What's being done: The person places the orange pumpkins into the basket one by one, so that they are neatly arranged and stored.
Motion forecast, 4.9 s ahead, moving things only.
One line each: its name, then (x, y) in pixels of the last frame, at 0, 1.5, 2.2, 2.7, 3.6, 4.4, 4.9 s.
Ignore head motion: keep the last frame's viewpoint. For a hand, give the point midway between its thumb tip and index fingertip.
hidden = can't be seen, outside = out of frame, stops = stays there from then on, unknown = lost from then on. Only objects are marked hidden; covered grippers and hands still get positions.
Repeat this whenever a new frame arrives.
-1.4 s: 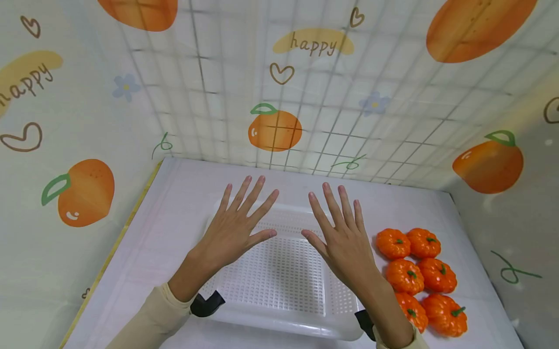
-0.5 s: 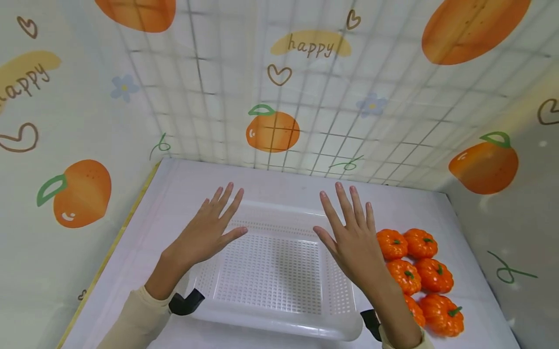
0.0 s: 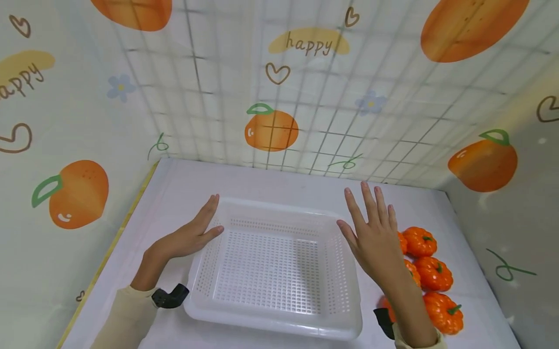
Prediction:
small orange pumpkin: (401, 242) (401, 242) (386, 241) (382, 229) (335, 197) (275, 207) (247, 225)
right hand: (358, 207) (401, 230) (397, 233) (391, 221) (348, 194) (290, 209) (262, 226)

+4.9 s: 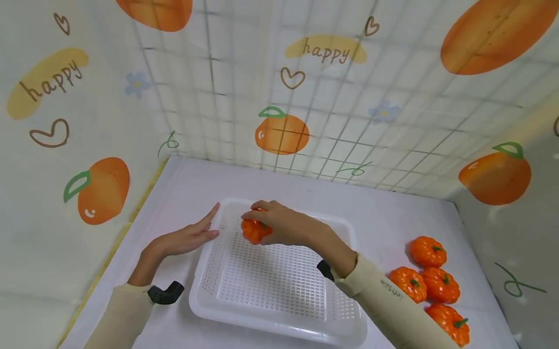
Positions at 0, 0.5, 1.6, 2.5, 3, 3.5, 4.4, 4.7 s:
small orange pumpkin: (257, 229) (246, 243) stops
small orange pumpkin: (428, 252) (428, 252) (428, 252) (428, 252) (428, 252) (428, 252) (421, 263) (421, 260)
right hand: (270, 230) (260, 243) (262, 238) (342, 209) (395, 215) (424, 227) (436, 247) (434, 249)

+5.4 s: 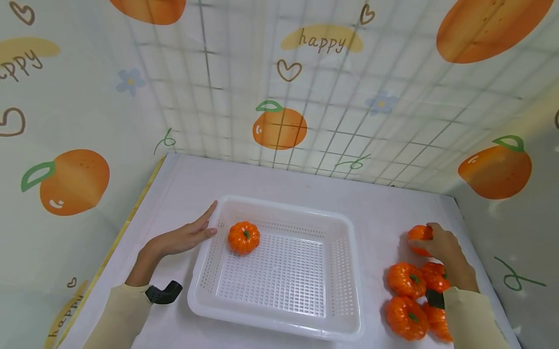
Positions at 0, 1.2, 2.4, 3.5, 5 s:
small orange pumpkin: (423, 240) (380, 193) (304, 202) (237, 259) (230, 273)
right hand: (432, 233) (389, 188) (316, 202) (252, 261) (244, 274)

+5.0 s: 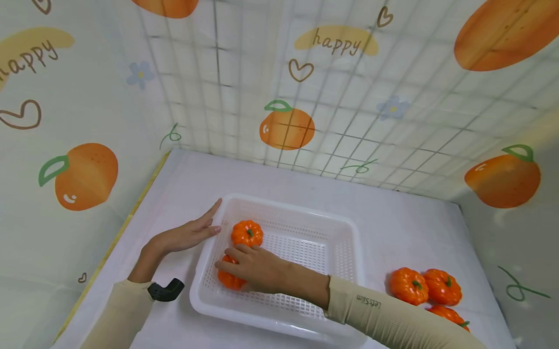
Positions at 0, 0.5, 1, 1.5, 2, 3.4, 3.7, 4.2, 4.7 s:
small orange pumpkin: (409, 286) (409, 286) (409, 286) (409, 286) (409, 286) (407, 284) (407, 282) (408, 278) (406, 271)
right hand: (248, 274) (267, 253) (315, 231) (377, 219) (415, 237) (411, 273) (411, 274) (412, 271) (413, 263)

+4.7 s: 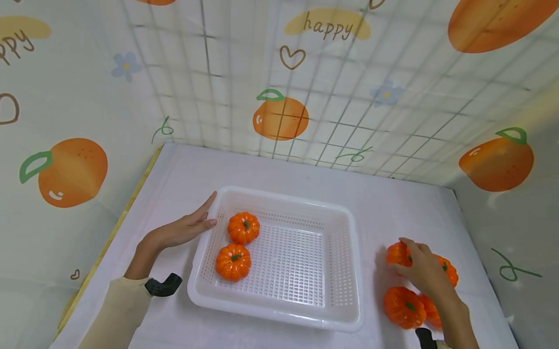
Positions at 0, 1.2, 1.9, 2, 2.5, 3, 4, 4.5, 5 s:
small orange pumpkin: (402, 258) (384, 219) (340, 205) (333, 205) (303, 211) (285, 224) (275, 233) stops
right hand: (408, 250) (389, 215) (348, 204) (341, 206) (313, 214) (296, 228) (288, 237) (287, 236) (289, 230)

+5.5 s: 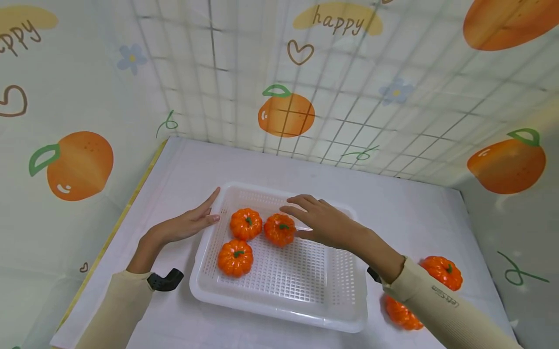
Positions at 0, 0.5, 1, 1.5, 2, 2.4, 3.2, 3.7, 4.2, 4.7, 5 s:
small orange pumpkin: (442, 273) (442, 273) (442, 273) (442, 273) (442, 273) (442, 273) (438, 272) (440, 269) (438, 263) (432, 252) (424, 245)
right hand: (305, 222) (344, 209) (391, 215) (421, 229) (446, 250) (446, 256) (445, 263) (447, 260) (446, 255) (441, 244) (434, 238)

